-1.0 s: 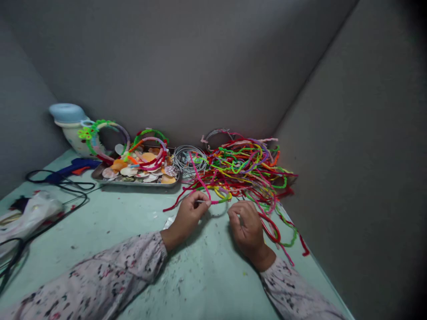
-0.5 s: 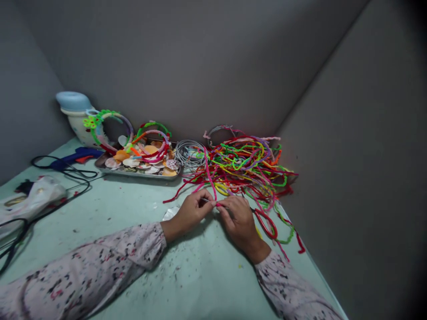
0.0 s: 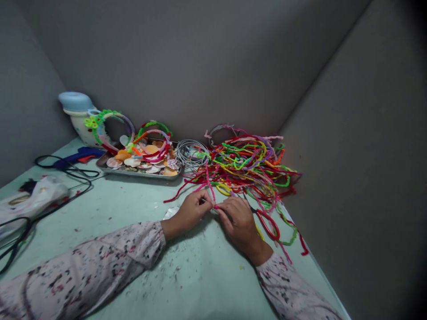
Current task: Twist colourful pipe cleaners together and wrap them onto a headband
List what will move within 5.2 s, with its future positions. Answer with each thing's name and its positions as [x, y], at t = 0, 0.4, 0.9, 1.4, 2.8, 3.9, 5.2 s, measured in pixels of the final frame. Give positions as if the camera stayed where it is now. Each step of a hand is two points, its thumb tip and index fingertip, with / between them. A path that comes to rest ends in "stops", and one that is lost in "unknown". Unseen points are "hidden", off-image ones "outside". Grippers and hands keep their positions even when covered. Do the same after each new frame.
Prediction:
left hand: [212, 204]/[211, 207] [211, 204]/[209, 208] [214, 203]/[214, 200] [213, 204]/[218, 203] [217, 204]/[220, 203] [216, 203]/[218, 204] [216, 205]/[217, 208]

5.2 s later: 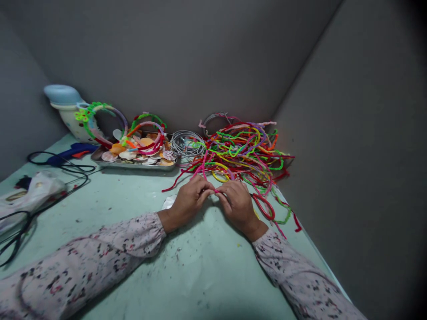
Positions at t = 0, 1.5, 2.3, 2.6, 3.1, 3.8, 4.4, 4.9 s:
pink pipe cleaner: [204, 172] [202, 176] [201, 175] [199, 175] [210, 176] [202, 190] [193, 211] [191, 220]
left hand: [212, 190]/[213, 193] [213, 194]/[213, 197] [213, 194]/[213, 197] [212, 195]/[211, 198] [209, 191]/[207, 173] [213, 196]/[216, 191] [212, 192]/[218, 188] [215, 194]/[215, 194]
right hand: [218, 194]/[216, 193] [219, 198]/[217, 196] [219, 198]/[217, 196] [219, 199]/[215, 197] [227, 191]/[222, 188] [228, 190]/[224, 188] [227, 194]/[222, 193] [223, 198]/[217, 196]

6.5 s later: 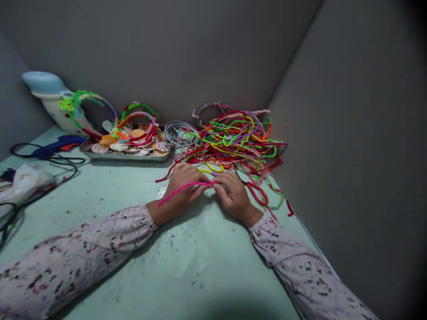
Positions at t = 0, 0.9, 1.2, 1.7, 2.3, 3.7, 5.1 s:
pink pipe cleaner: [185, 187] [189, 159] [188, 158] [189, 158] [191, 158] [199, 161] [200, 158]
left hand: [210, 184]/[207, 183] [209, 186]/[204, 187] [209, 185]/[204, 186] [209, 184]/[205, 186] [207, 182]/[201, 189] [205, 182]/[200, 190] [202, 174]/[203, 179]

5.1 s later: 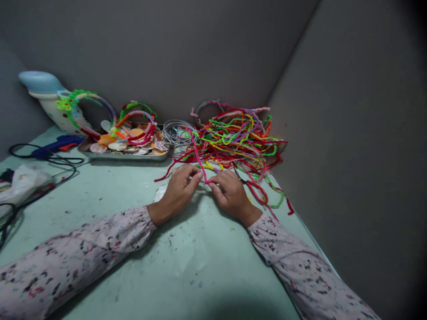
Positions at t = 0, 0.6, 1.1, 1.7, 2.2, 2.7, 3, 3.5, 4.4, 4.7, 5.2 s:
left hand: [201, 174]/[202, 178] [208, 181]/[207, 179] [207, 181]/[208, 178] [208, 181]/[208, 178] [209, 181]/[208, 179] [209, 181]/[207, 177] [208, 180]/[207, 178] [207, 180]/[205, 180] [207, 180]/[205, 179] [207, 180]/[204, 181] [199, 173]/[198, 157]
right hand: [211, 186]/[208, 185] [213, 184]/[210, 182] [213, 184]/[210, 182] [213, 184]/[210, 183] [213, 185]/[210, 183] [213, 184]/[210, 181] [214, 184]/[210, 181] [213, 183]/[210, 180] [213, 182]/[210, 180] [212, 184]/[209, 181] [220, 175]/[217, 172]

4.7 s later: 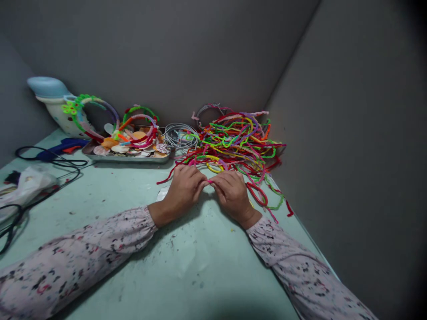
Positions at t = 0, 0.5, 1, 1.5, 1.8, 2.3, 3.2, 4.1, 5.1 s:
pink pipe cleaner: [194, 163] [203, 165] [201, 174] [203, 172] [200, 188] [200, 205] [207, 180] [203, 192] [200, 212]
partly wrapped wire headband: [213, 163] [217, 163] [216, 164] [213, 168] [207, 168] [210, 174] stops
left hand: [208, 182]/[205, 183] [200, 175]/[199, 160] [203, 182]/[204, 180] [213, 197]/[217, 192] [209, 190]/[215, 185] [204, 184]/[212, 184] [205, 181]/[208, 179] [208, 180]/[208, 179] [209, 183]/[207, 182]
right hand: [213, 185]/[210, 183] [220, 177]/[218, 174] [222, 176]/[219, 173] [230, 172]/[226, 170] [229, 174]/[224, 172] [220, 179]/[216, 176] [214, 184]/[209, 181] stops

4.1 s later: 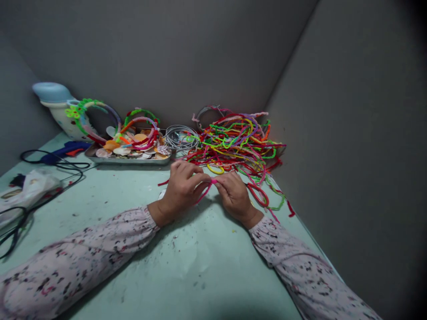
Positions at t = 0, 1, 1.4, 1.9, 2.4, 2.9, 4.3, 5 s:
pink pipe cleaner: [204, 193] [201, 213] [193, 184] [193, 166] [193, 162] [193, 160] [197, 161] [198, 160]
left hand: [208, 181]/[209, 180] [210, 184]/[208, 183] [210, 183]/[208, 183] [210, 185]/[206, 185] stops

